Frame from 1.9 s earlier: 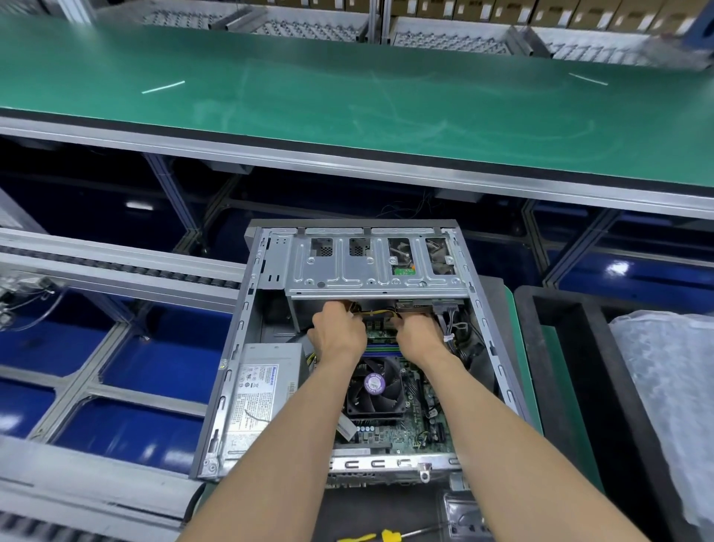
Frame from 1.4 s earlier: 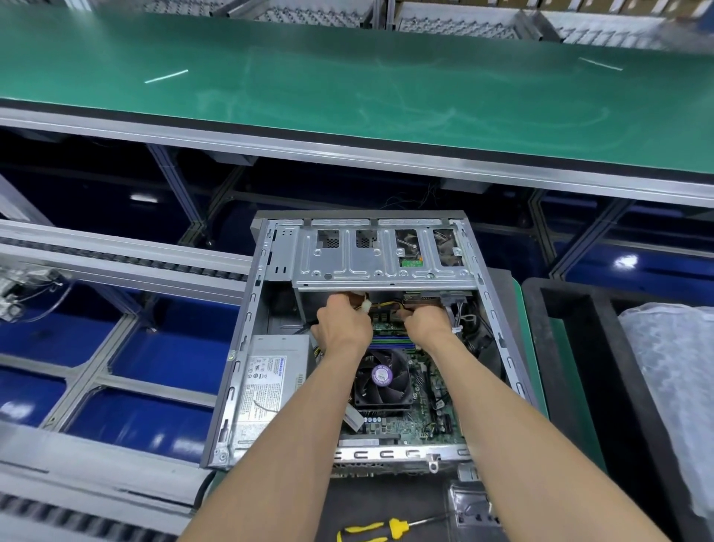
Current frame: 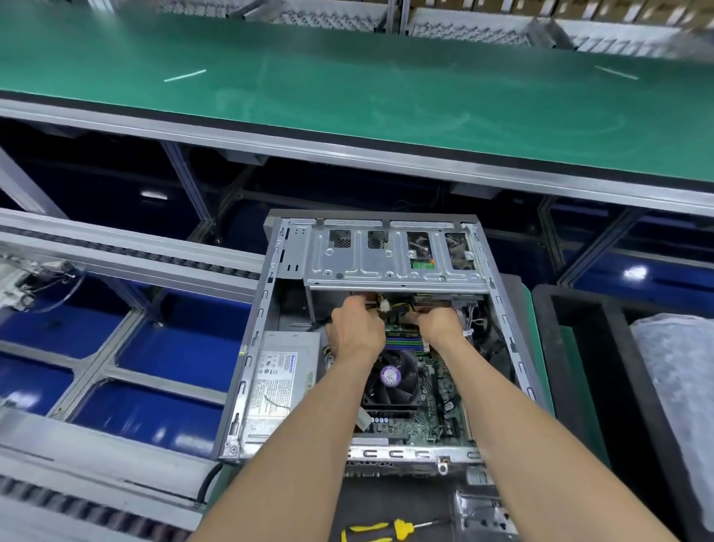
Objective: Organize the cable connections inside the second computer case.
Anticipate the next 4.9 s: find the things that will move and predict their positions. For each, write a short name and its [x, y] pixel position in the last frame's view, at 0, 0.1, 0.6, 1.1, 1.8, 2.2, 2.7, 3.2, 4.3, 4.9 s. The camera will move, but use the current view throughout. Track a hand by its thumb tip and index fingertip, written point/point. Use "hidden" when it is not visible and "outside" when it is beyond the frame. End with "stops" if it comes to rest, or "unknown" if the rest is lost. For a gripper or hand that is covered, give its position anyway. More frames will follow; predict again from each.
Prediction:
left hand: [366, 312]/[369, 313] [368, 313]/[368, 313] [363, 313]/[369, 315] [375, 300]/[384, 305] [375, 304]/[374, 307] [375, 304]/[371, 314] [382, 304]/[382, 310] [369, 302]/[376, 308] [371, 320]/[377, 319] [381, 313]/[377, 318]
right hand: [410, 309]/[417, 317] [411, 311]/[417, 317] [416, 310]/[418, 311] [416, 317]/[417, 330] [408, 317]/[402, 321] [397, 321]/[401, 317] [397, 313]/[395, 310] [406, 321]/[404, 318] [411, 319]/[408, 311] [409, 318]/[405, 311]

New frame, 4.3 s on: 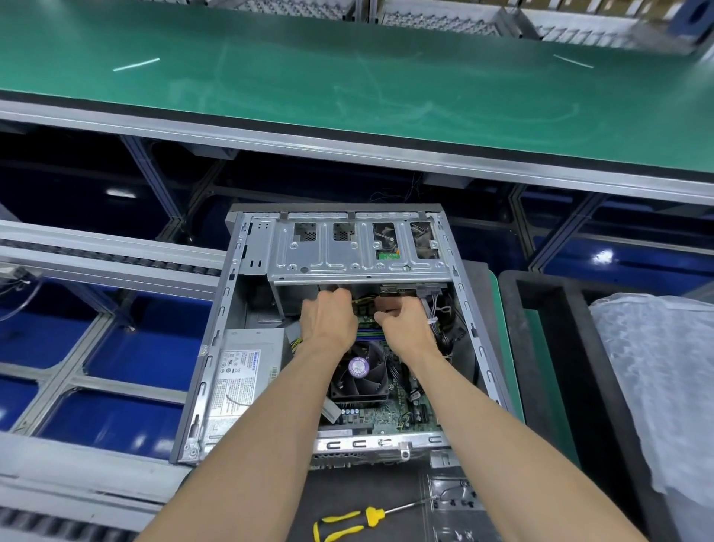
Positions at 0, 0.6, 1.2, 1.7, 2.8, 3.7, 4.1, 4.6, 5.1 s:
yellow and black power cable: [363, 301] [364, 301] [368, 301] [368, 309] [364, 304] [358, 300] [363, 297] [368, 294] [377, 293]
left hand: [340, 312]/[345, 310] [350, 305]/[346, 310] [346, 307]/[347, 311] [351, 304]/[354, 306] [353, 302]/[346, 297] [353, 304]/[342, 307] [364, 304]/[348, 297] [355, 307]/[347, 301] [348, 303]/[346, 311]
right hand: [379, 309]/[377, 301] [377, 309]/[373, 301] [379, 310]/[376, 302] [357, 322]/[350, 310] [391, 321]/[377, 311] [375, 308]/[374, 304] [374, 305]/[370, 302] [385, 320]/[373, 314] [393, 319]/[382, 317]

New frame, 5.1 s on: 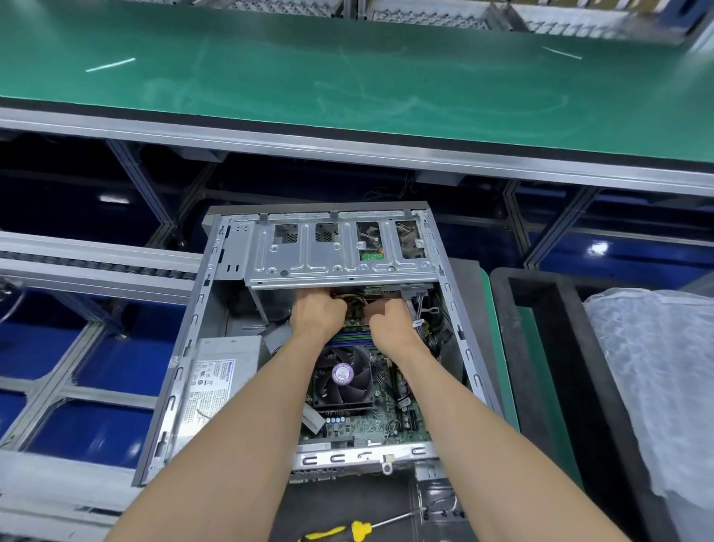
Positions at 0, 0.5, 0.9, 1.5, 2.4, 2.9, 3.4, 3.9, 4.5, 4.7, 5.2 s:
yellow and black power cable: [353, 297] [351, 297] [351, 298] [350, 298] [350, 298] [331, 305] stops
black cable bundle: [390, 386] [390, 386] [390, 386] [390, 386] [390, 386] [390, 386] [385, 391] [383, 392] [398, 376] [384, 359] [367, 352]
left hand: [334, 306]/[332, 315] [330, 306]/[330, 308] [334, 306]/[333, 306] [331, 305]/[333, 305] [339, 309]/[332, 310] [346, 320]/[334, 311] [346, 347]/[351, 339] [383, 320]/[399, 370] [409, 368]/[427, 372] [406, 380]/[419, 363] [330, 348]/[352, 347]
right hand: [380, 322]/[369, 320] [377, 321]/[359, 306] [376, 321]/[359, 306] [374, 320]/[358, 305] [374, 324]/[359, 307] [380, 340]/[369, 314] [375, 387]/[382, 355] [350, 357]/[359, 363] [419, 320]/[415, 284] [418, 311]/[427, 278] [398, 361]/[371, 312]

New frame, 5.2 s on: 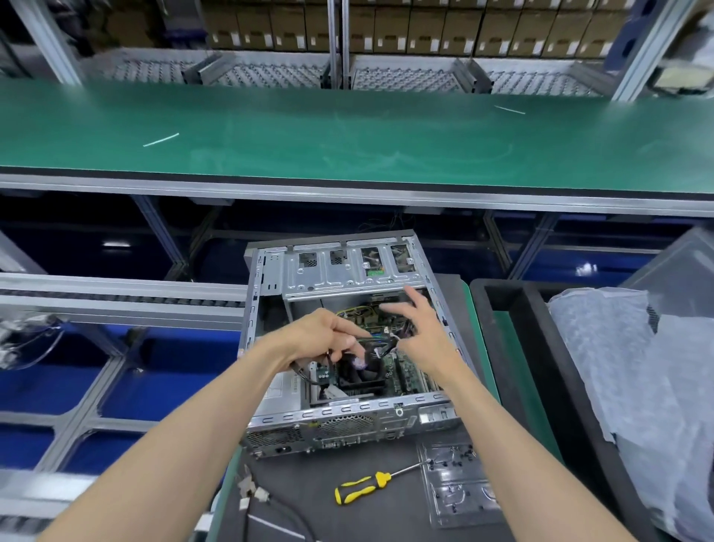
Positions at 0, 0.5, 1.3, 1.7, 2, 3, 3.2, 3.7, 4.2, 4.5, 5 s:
black cable bundle: [377, 341] [382, 342] [382, 344] [383, 343] [377, 348] [376, 346] [379, 345] [378, 346] [370, 352] [368, 361] [366, 358]
white zip tie: [278, 526] [278, 526] [278, 526] [278, 526] [278, 526] [287, 528] [325, 506] [415, 354] [402, 368] [380, 358] [368, 366]
left hand: [350, 336]/[366, 335] [391, 347]/[378, 359] [376, 349]/[367, 368] [377, 349]/[366, 371] [375, 352]/[365, 372] [374, 350]/[366, 369] [374, 350]/[367, 371] [369, 347]/[365, 370] [367, 347]/[371, 355] [366, 341]/[335, 335] [359, 338]/[357, 338]
right hand: [400, 343]/[378, 308] [396, 341]/[378, 332] [389, 343]/[386, 322] [390, 351]/[389, 325] [382, 366]/[381, 341] [346, 524]/[334, 510] [360, 483]/[349, 476] [466, 364]/[444, 361] [446, 364]/[433, 371] [396, 358]/[398, 346] [380, 365]/[378, 370]

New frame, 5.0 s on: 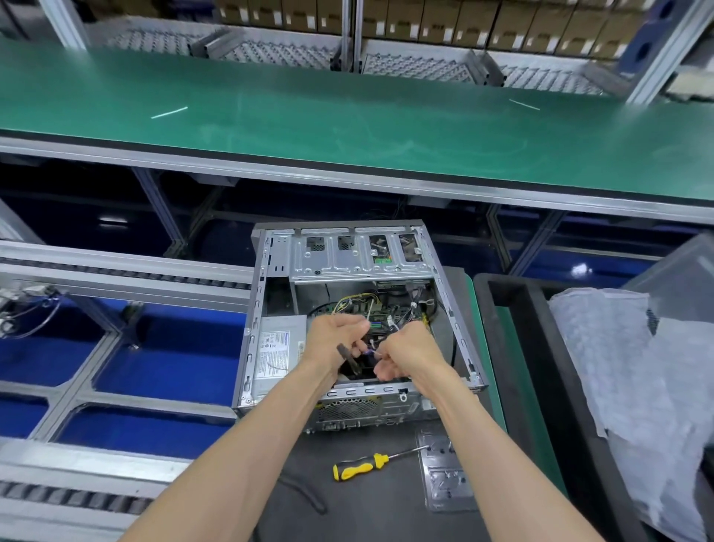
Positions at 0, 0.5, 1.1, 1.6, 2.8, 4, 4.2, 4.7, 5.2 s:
white zip tie: [373, 352] [376, 336] [379, 334] [381, 336] [377, 336] [378, 328] [380, 328] [375, 340] [368, 340]
left hand: [365, 323]/[362, 324] [361, 323]/[368, 323] [363, 321]/[371, 322] [374, 323]/[382, 323] [371, 325]/[371, 326] [369, 326]/[366, 329] [372, 325]/[369, 326] [369, 326]/[366, 327] [365, 324]/[363, 325]
right hand: [385, 351]/[383, 356] [395, 321]/[383, 321] [390, 316]/[383, 318] [380, 317]/[382, 321] [387, 339]/[381, 347] [393, 345]/[385, 342] [391, 340]/[382, 349] [386, 358]/[382, 362] [303, 473]/[306, 451]

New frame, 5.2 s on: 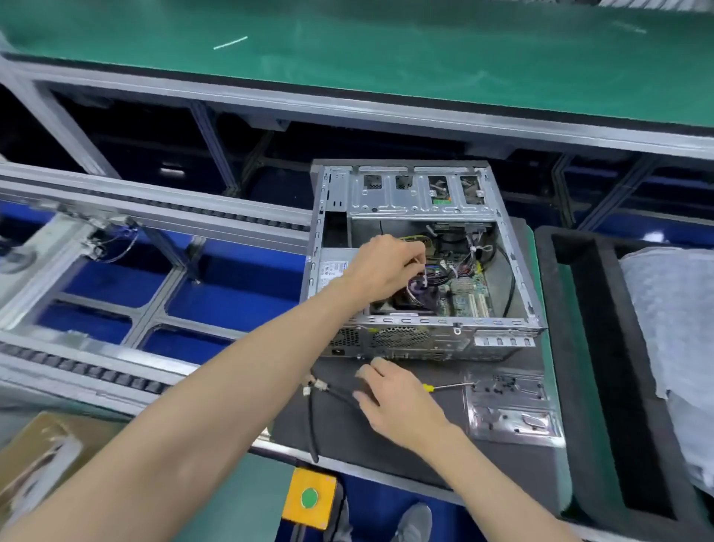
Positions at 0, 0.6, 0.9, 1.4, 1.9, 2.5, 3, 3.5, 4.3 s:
white zip tie: [424, 275] [418, 272] [416, 269] [424, 261] [422, 279] [420, 299] [421, 247] stops
gray-handled cutting pliers: [314, 386] [327, 377] [375, 341] [496, 229] [489, 220] [514, 209] [469, 238] [447, 262] [446, 258]
left hand: [422, 260]/[419, 261] [404, 261]/[404, 267] [405, 260]/[404, 268] [417, 240]/[417, 246] [467, 248]/[475, 245] [424, 276]/[432, 278] [417, 232]/[416, 247] [413, 228]/[407, 245] [417, 233]/[416, 246]
right hand: [356, 386]/[358, 369] [351, 385]/[346, 363] [378, 355]/[410, 360] [474, 233]/[488, 262] [459, 217]/[451, 235] [508, 239]/[491, 233] [485, 266]/[480, 262] [452, 284]/[466, 264] [446, 279]/[450, 273]

